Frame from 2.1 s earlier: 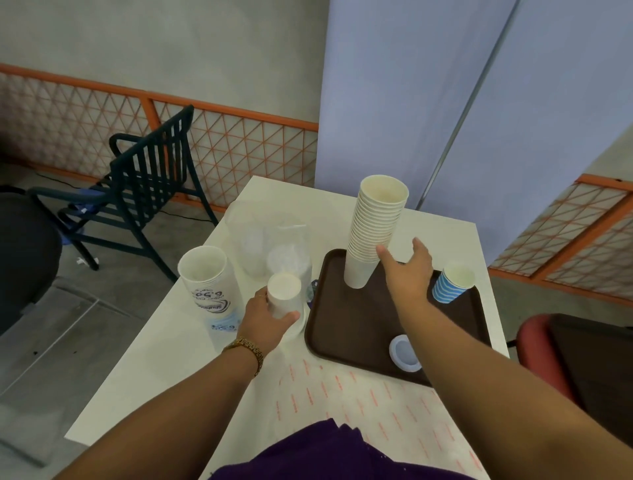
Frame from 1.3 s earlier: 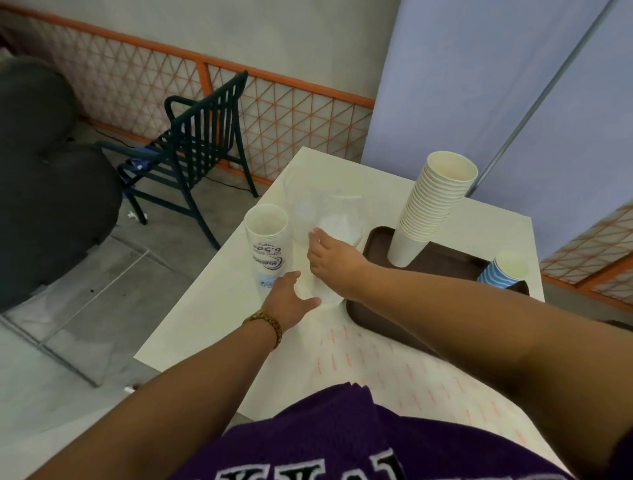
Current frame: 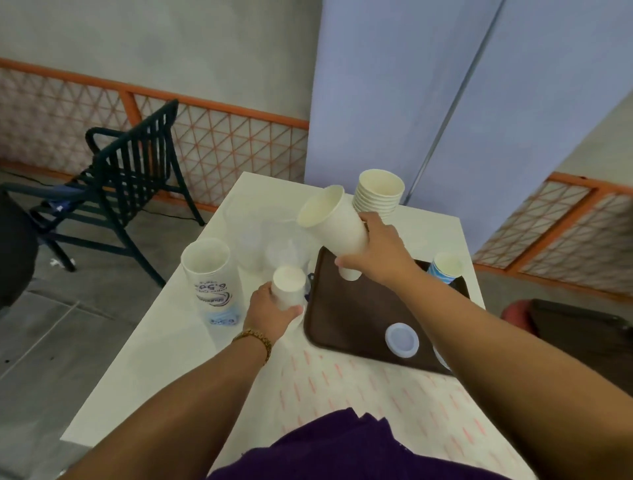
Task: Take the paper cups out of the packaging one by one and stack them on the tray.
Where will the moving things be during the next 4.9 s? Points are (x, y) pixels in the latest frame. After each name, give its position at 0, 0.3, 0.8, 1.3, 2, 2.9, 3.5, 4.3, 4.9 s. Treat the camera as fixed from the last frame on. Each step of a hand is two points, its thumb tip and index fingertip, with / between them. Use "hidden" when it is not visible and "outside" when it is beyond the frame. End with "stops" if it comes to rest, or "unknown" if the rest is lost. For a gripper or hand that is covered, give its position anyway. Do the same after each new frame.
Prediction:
white paper cup: (334, 223) (388, 162) (385, 176) (382, 185) (382, 185) (382, 185) hidden hidden hidden
white paper cup: (288, 287) (288, 287) (288, 287) (288, 287) (279, 312) (326, 250) (408, 140) (384, 180) (384, 180)
left hand: (306, 308)/(279, 288) (308, 305)/(281, 283) (307, 303)/(279, 282) (300, 308)/(265, 283) (272, 333)/(237, 311) (301, 317)/(266, 285) (309, 307)/(279, 284) (307, 295)/(281, 275) (290, 313)/(254, 288)
right hand: (332, 261)/(351, 216) (365, 197)/(404, 166) (370, 183)/(412, 161) (320, 299)/(327, 271) (298, 299)/(267, 279) (351, 270)/(344, 223) (377, 180)/(416, 152) (381, 218)/(414, 209) (298, 297)/(266, 269)

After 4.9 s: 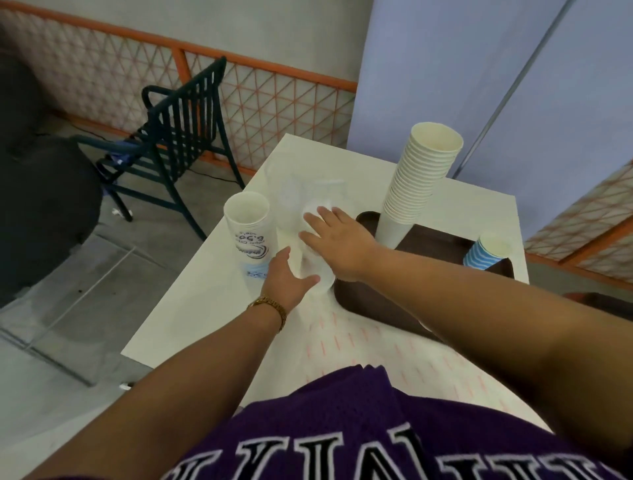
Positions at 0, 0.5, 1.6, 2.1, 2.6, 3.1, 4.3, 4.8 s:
white paper cup: (316, 265) (313, 269) (343, 238) (345, 229) (358, 196) (468, 80) (439, 143) (439, 143)
left hand: (320, 273)/(288, 246) (301, 288)/(268, 262) (324, 285)/(289, 251) (325, 278)/(284, 239) (324, 270)/(297, 248) (332, 271)/(308, 251) (313, 289)/(290, 270) (303, 301)/(291, 287)
right hand: (329, 259)/(301, 228) (329, 253)/(309, 235) (377, 234)/(360, 210) (380, 221)/(361, 198) (368, 226)/(377, 181) (430, 121)/(480, 93) (322, 284)/(301, 262) (340, 259)/(323, 233)

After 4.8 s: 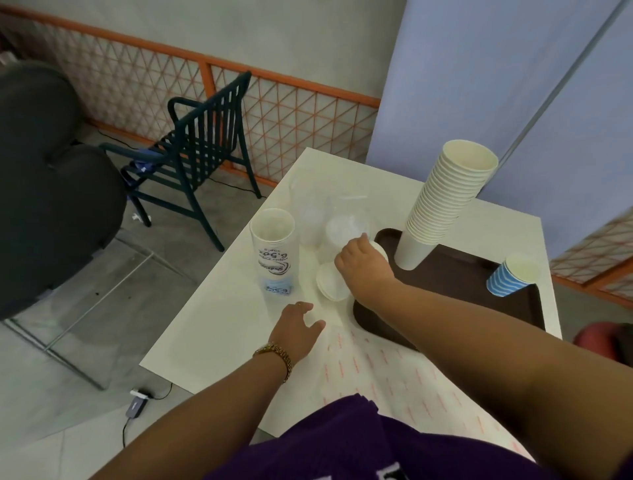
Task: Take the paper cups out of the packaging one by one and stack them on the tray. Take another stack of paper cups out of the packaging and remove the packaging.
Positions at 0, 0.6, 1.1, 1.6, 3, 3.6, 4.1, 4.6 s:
two nested white paper cups: (339, 276) (444, 173) (517, 86) (471, 154) stops
stack of blue striped paper cups: (276, 252) (276, 252) (276, 252) (276, 252) (276, 285) (417, 434) (460, 477) outside
clear plastic cup sleeve with purple print: (274, 260) (274, 260) (274, 260) (274, 260) (279, 294) (414, 439) (455, 479) (529, 471)
left hand: (324, 319)/(312, 303) (382, 236)/(385, 220) (465, 141)/(487, 102) (417, 200)/(408, 178) (295, 285)/(270, 238) (452, 445)/(418, 337) outside/(464, 394) outside/(491, 404)
right hand: (363, 278)/(346, 250) (427, 209)/(469, 169) (489, 124)/(535, 90) (464, 232)/(488, 226) (303, 264)/(302, 254) (454, 375)/(461, 384) (467, 435)/(455, 399) outside

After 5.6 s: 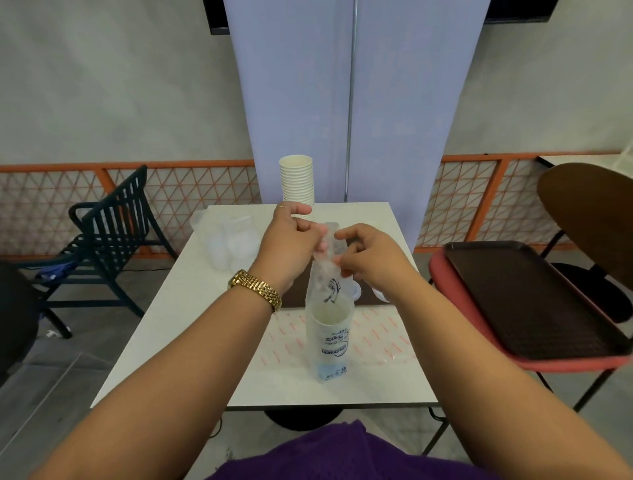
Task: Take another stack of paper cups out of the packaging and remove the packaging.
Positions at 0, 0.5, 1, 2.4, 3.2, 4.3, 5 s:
stack of blue striped paper cups: (331, 338) (331, 338) (334, 342) (337, 335) (325, 304) (252, 288) (240, 285)
clear plastic cup sleeve with purple print: (330, 302) (336, 296) (335, 297) (337, 334) (340, 320) (251, 267) (230, 236)
blue striped paper cup: hidden hidden hidden hidden (346, 319) (252, 280) (238, 276)
left hand: (321, 225)/(309, 207) (308, 229)/(331, 223) (346, 341)/(305, 272) (359, 363)/(333, 322) (295, 284)/(326, 266) (254, 304)/(236, 277) (247, 262)/(220, 235)
right hand: (336, 264)/(336, 241) (377, 226)/(352, 230) (345, 325)/(348, 287) (332, 370)/(329, 350) (342, 341)/(341, 314) (222, 229)/(233, 223) (241, 214)/(240, 189)

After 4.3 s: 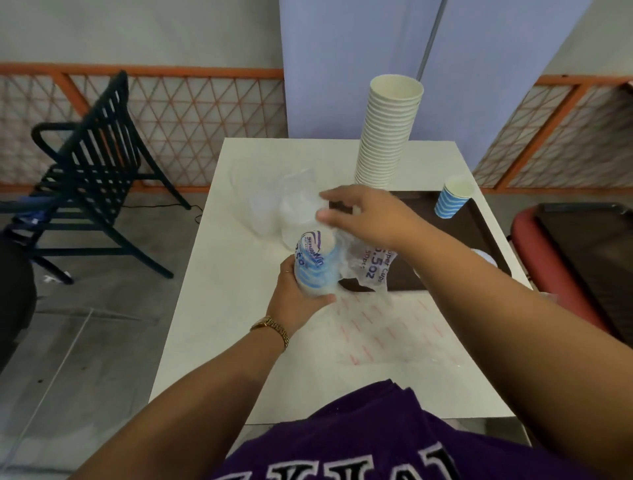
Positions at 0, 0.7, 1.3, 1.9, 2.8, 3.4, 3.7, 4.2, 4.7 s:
clear plastic cup sleeve with purple print: (338, 257) (321, 224) (319, 246) (334, 189) (542, 143) (479, 276) (470, 319) (485, 327) (501, 328)
left hand: (335, 300)/(304, 260) (342, 256)/(296, 212) (303, 214)/(300, 217) (312, 171)/(312, 165) (465, 206)/(502, 131) (416, 304)/(473, 271) (423, 355)/(421, 307) (370, 303)/(343, 318) (367, 299)/(364, 305)
right hand: (314, 213)/(317, 194) (353, 192)/(345, 145) (344, 180)/(339, 183) (411, 41)/(396, 43) outside (575, 278)/(565, 280) (555, 315)/(552, 323) (538, 292)/(537, 307) (555, 285)/(568, 311)

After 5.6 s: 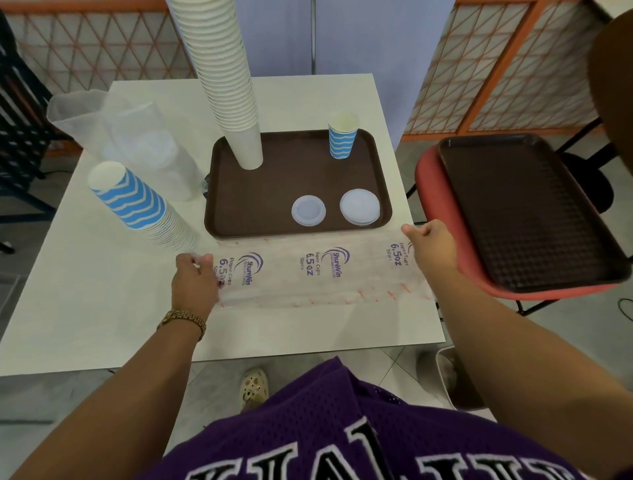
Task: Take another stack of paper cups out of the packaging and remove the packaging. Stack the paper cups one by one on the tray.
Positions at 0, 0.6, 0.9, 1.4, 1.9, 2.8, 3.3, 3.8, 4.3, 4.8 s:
blue striped paper cup: (127, 195) (127, 195) (127, 195) (127, 195) (127, 195) (127, 195) (124, 209) (87, 163) (200, 139) (310, 116)
left hand: (206, 253)/(201, 261) (334, 270)/(335, 241) (325, 278)/(323, 253) (273, 274)/(263, 249) (255, 272)/(235, 248) (135, 241)/(110, 215) (131, 225)/(79, 196) (136, 216)/(83, 184) (146, 203)/(118, 179) (163, 190)/(138, 177)
right hand: (406, 225)/(418, 236) (342, 262)/(336, 252) (346, 276)/(340, 257) (364, 274)/(366, 247) (360, 272)/(367, 245) (139, 200)/(105, 193) (138, 177)/(108, 169) (84, 123)/(87, 124) (165, 168)/(210, 141) (278, 124)/(314, 121)

